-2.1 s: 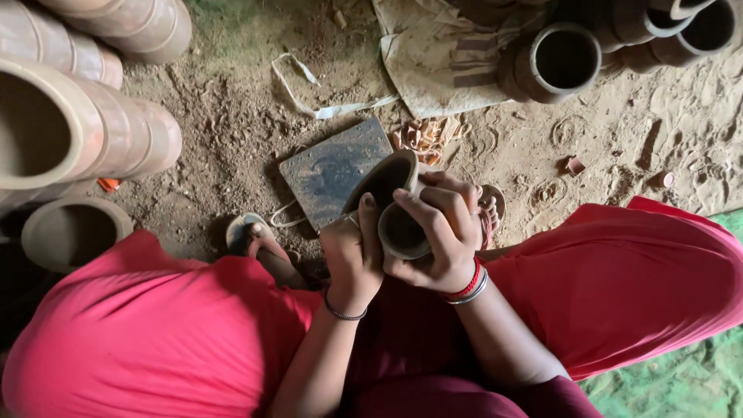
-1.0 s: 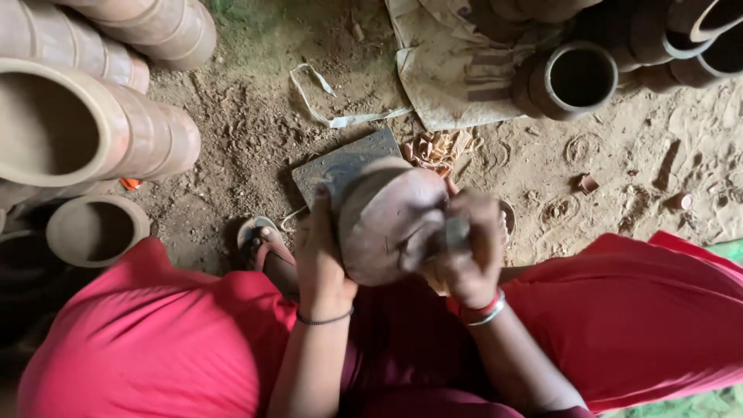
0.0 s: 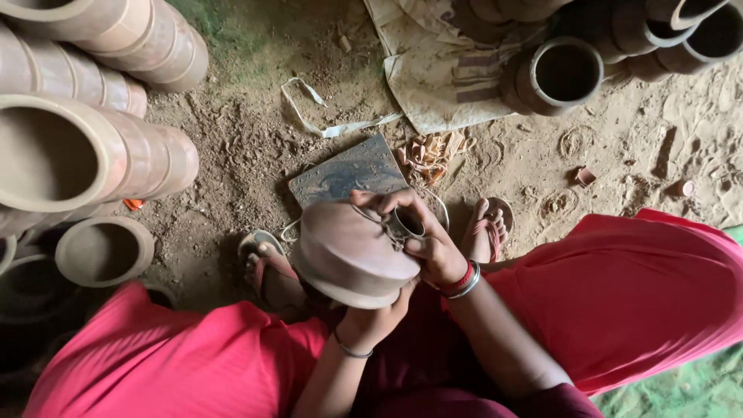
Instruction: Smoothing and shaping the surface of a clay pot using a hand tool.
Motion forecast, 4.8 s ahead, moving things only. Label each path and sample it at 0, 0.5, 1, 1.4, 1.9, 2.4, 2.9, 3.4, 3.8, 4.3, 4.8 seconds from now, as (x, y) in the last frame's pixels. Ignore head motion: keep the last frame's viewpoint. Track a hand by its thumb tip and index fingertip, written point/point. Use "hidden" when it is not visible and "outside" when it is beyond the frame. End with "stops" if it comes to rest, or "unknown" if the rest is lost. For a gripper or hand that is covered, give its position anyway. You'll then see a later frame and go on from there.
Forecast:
brown clay pot: (354, 253) (369, 267) (356, 269) (317, 234) (317, 227) (336, 226) (326, 214) (335, 210) (360, 240) (345, 228) (347, 223)
metal ring scraping tool: (407, 222) (434, 234) (407, 230) (439, 209) (405, 234) (357, 258) (339, 263) (350, 272) (404, 207) (403, 244) (410, 238)
left hand: (409, 295)/(401, 262) (311, 299)/(331, 249) (416, 292)/(410, 271) (305, 290)/(295, 250) (260, 253)/(275, 230) (286, 249)/(306, 245) (265, 244)/(292, 222) (274, 239)/(299, 213) (303, 246)/(322, 237) (291, 237)/(323, 205) (275, 239)/(307, 207)
right hand: (405, 248)/(383, 212) (447, 268)/(413, 234) (417, 255)/(391, 219) (430, 226)/(430, 183) (395, 263)/(404, 190) (335, 284)/(363, 221) (330, 290)/(344, 228) (349, 296)/(357, 246) (401, 228)/(409, 179) (381, 274)/(408, 216) (387, 262)/(410, 206)

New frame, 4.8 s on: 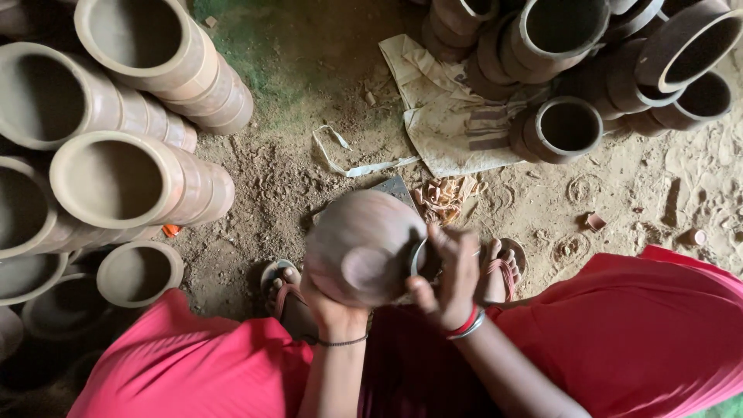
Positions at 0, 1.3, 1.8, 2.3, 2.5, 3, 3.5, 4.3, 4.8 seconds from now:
brown clay pot: (365, 247) (372, 256) (384, 262) (395, 273) (409, 278) (425, 261) (395, 254) (393, 253) (408, 256)
metal ring scraping tool: (425, 260) (423, 271) (421, 292) (452, 251) (460, 246) (479, 234) (430, 280) (430, 282) (434, 248)
left hand: (298, 259)/(329, 231) (368, 271)/(354, 300) (374, 276)/(352, 301) (379, 306)/(356, 311) (395, 310)/(382, 293) (450, 316)/(415, 286) (431, 297)/(403, 275) (427, 298)/(403, 258) (443, 306)/(418, 263)
right hand: (403, 281)/(425, 231) (406, 289)/(408, 245) (411, 306)/(411, 265) (446, 267)/(432, 238) (451, 220)/(423, 215) (476, 247)/(477, 206) (419, 296)/(414, 262) (418, 299)/(409, 276) (446, 207)/(422, 201)

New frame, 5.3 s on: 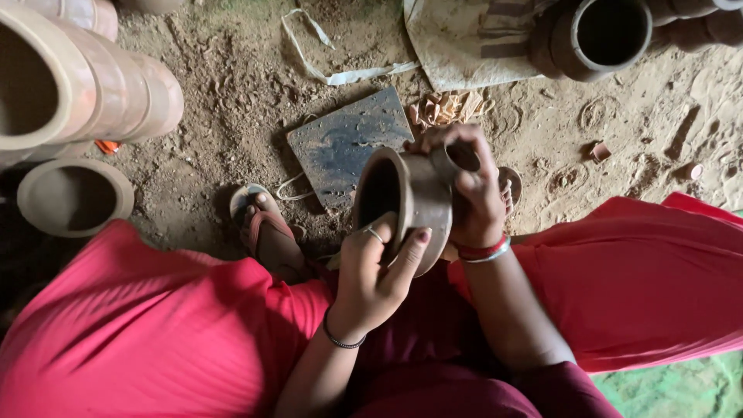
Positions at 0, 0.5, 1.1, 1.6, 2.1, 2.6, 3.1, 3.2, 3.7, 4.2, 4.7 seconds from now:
brown clay pot: (403, 211) (377, 203) (382, 209) (399, 212) (379, 206) (371, 206) (392, 212) (402, 222) (389, 211) (387, 213) (408, 212)
metal ring scraping tool: (457, 159) (431, 242) (434, 222) (443, 164) (430, 214) (432, 208) (429, 231) (444, 178) (435, 242) (462, 190) (438, 150)
left hand: (421, 231)/(406, 249) (378, 227)/(395, 232) (392, 239)/(396, 253) (398, 223)/(404, 248) (374, 287)/(397, 231) (376, 293)/(390, 241) (408, 267)/(412, 251) (426, 262)/(409, 269) (378, 233)/(400, 236) (391, 242)/(394, 251) (411, 230)/(407, 254)
right hand: (462, 183)/(443, 148) (405, 255)/(409, 222) (417, 248)/(412, 205) (443, 176)/(430, 147) (403, 229)/(427, 190) (409, 220)/(424, 189) (417, 249)/(412, 207) (440, 184)/(419, 163) (417, 257)/(416, 217) (452, 199)/(439, 170) (455, 167)/(434, 136)

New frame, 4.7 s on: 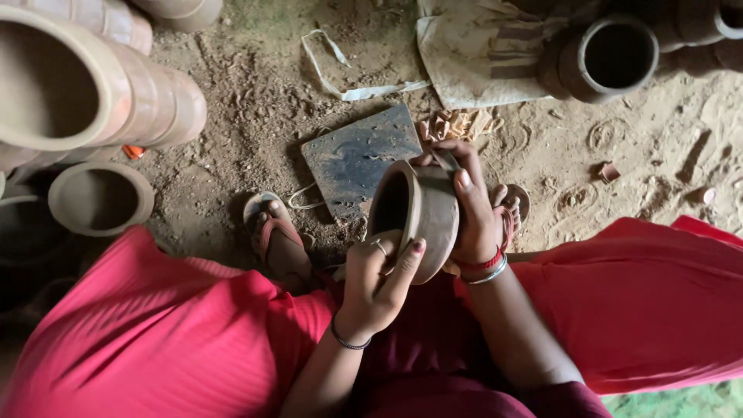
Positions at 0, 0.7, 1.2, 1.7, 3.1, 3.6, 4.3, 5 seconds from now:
brown clay pot: (413, 221) (369, 251) (7, 325) (5, 280) hidden hidden hidden hidden
metal ring scraping tool: (445, 161) (405, 200) (402, 175) (398, 178) hidden hidden hidden hidden
dark brown clay pot: (613, 58) (613, 58) (613, 58) (613, 58) (582, 60) (584, 60) (406, 139) (477, 103)
left hand: (415, 238)/(410, 261) (380, 269)/(381, 279) outside outside unknown
right hand: (461, 178)/(441, 147) (397, 207)/(392, 190) (411, 169)/(394, 169) (393, 188)/(389, 167) (577, 71)/(579, 71) (560, 74)/(564, 64) (410, 128)/(419, 125) (481, 97)/(486, 100)

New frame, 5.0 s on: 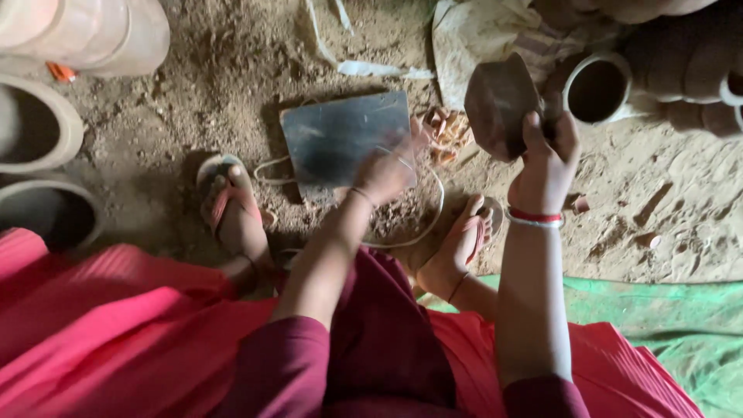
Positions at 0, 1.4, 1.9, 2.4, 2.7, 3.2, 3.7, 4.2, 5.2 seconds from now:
dark brown clay pot: (506, 107) (375, 156) (371, 162) (379, 159) (356, 149) (357, 149) (360, 136) (354, 138) (354, 146)
left hand: (402, 179)/(424, 148) (400, 187)/(398, 150) (397, 199)/(397, 153) (387, 201)/(390, 171) (360, 196)/(372, 167) (391, 182)/(397, 159) (363, 166)/(364, 142) (379, 177)/(386, 148) (372, 188)/(381, 163)
right hand: (529, 115)/(535, 121) (417, 168)/(429, 144) (411, 158)/(421, 130) (327, 192)/(325, 185) (416, 137)/(420, 111) (346, 137)/(333, 117) (401, 114)/(405, 87) (365, 110)/(359, 91) (366, 115)/(361, 96)

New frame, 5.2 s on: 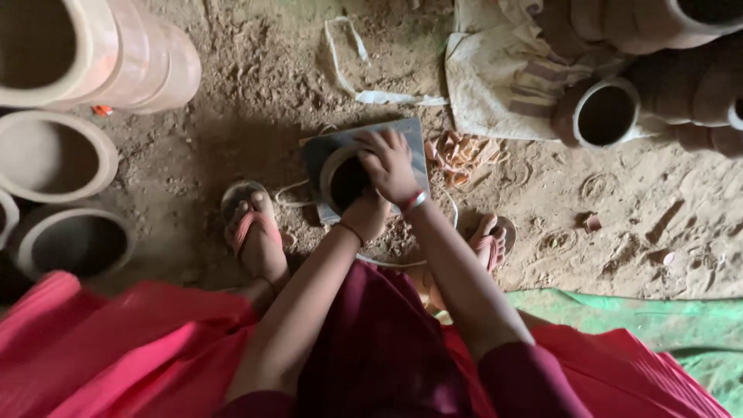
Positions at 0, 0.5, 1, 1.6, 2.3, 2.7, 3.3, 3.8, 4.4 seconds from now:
metal ring scraping tool: hidden hidden hidden (429, 156) (411, 171) (408, 151) (357, 151) (316, 151) (404, 226)
dark brown clay pot: (356, 180) (364, 167) (358, 176) (366, 168) (370, 172) (373, 160) (359, 158) (370, 150) (360, 157)
left hand: (375, 215)/(382, 190) (385, 201)/(381, 180) (381, 207)/(384, 202) (409, 183)/(378, 147) (377, 192)/(376, 171) (373, 195)/(373, 189) (374, 194)/(373, 175) (377, 202)/(370, 181) (394, 185)/(382, 161)
right hand: (366, 151)/(360, 132) (309, 200)/(288, 183) (393, 218)/(388, 186) (411, 165)/(434, 132) (403, 185)/(404, 149) (387, 156)/(405, 116) (348, 148)/(350, 113) (325, 177)/(311, 136) (394, 236)/(401, 206)

